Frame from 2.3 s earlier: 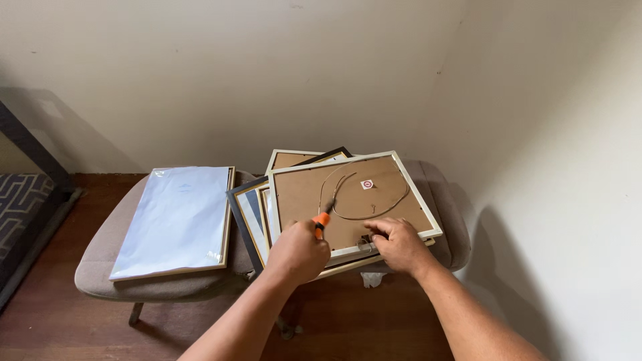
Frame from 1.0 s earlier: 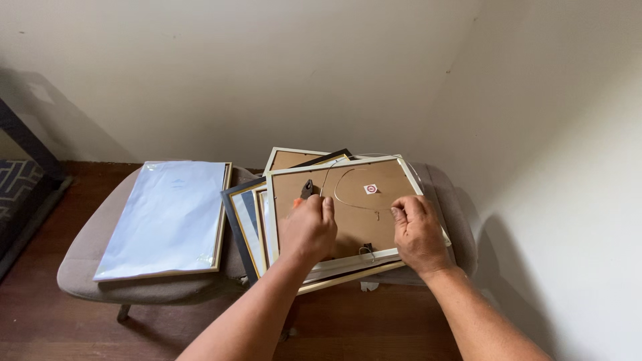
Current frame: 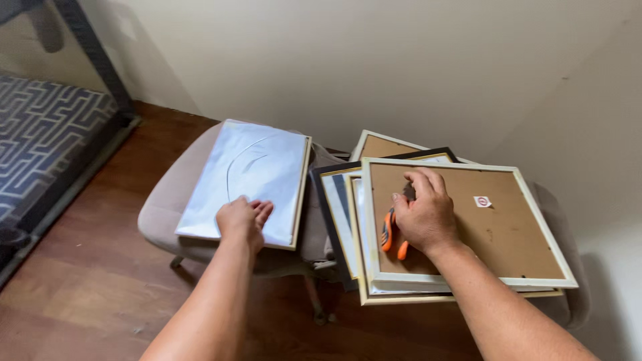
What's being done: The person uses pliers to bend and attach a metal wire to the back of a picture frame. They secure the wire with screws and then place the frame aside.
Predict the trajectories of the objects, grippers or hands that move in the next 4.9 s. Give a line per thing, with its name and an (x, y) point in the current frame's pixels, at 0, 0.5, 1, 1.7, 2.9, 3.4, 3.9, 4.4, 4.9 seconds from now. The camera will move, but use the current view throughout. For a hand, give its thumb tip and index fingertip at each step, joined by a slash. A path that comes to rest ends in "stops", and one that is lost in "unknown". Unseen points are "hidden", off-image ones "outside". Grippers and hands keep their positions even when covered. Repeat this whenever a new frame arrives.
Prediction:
orange-handled pliers: (398, 223) (398, 223) (398, 223) (401, 214) (538, 226) (526, 218) (489, 230) (495, 242) (502, 255)
long curved metal wire: (239, 165) (281, 179) stops
cream picture frame with brown backing: (463, 223) (463, 223) (458, 229) (483, 231) (457, 224) (531, 168) (532, 148) (423, 158) (371, 176)
left hand: (243, 198)/(248, 199) (261, 199)/(251, 195) (353, 201)/(332, 203) (379, 238)/(366, 235) (376, 198)/(361, 207) (418, 147)/(411, 153) (416, 141)/(400, 151) (340, 163)/(338, 163) (291, 187)/(295, 183)
right hand: (398, 196)/(407, 176) (466, 209)/(477, 193) (497, 220)/(531, 213) (393, 226)/(415, 211) (521, 239)/(520, 250) (496, 224)/(503, 226) (473, 249)/(485, 239) (476, 193)/(459, 197) (428, 199)/(418, 210)

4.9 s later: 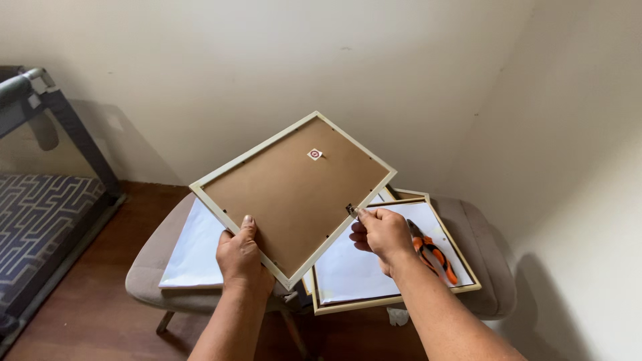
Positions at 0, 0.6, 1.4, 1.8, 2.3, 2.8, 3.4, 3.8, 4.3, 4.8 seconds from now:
cream picture frame with brown backing: (295, 197) (287, 212) (321, 230) (330, 214) (313, 198) (245, 193) (216, 223) (229, 233) (236, 224) (236, 224)
left hand: (246, 216)/(251, 214) (234, 249)/(252, 240) (264, 259)/(273, 254) (250, 250)/(244, 235) (261, 229)/(268, 224) (193, 212)/(195, 214) (170, 254)/(172, 253) (191, 260)/(188, 265) (222, 222)/(201, 218) (296, 224)/(268, 203)
right hand: (362, 212)/(357, 223) (346, 196)/(345, 205) (368, 199)/(355, 198) (359, 178)/(351, 184) (347, 154)/(336, 169) (334, 169)/(322, 179) (353, 222)/(350, 228) (344, 222)/(341, 228) (353, 212)/(353, 217) (374, 217)/(369, 220)

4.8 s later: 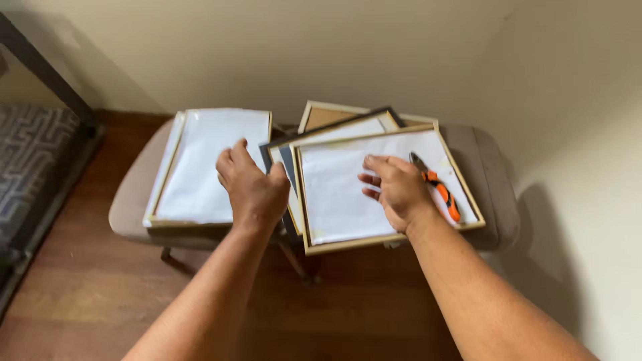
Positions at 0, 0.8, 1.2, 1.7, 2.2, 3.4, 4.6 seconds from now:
crumpled white tissue: (403, 253) (403, 253) (403, 253) (403, 253) (403, 253) (403, 253) (448, 254)
left hand: (276, 168)/(241, 144) (396, 260)/(387, 222) (486, 293)/(482, 260) (495, 317)/(490, 274) (462, 306)/(458, 266) (414, 286)/(417, 262) (439, 276)/(440, 263)
right hand: (370, 157)/(365, 161) (454, 228)/(447, 235) (525, 274)/(548, 258) (517, 334)/(562, 299) (486, 318)/(530, 290) (462, 318)/(479, 290) (465, 298)/(478, 272)

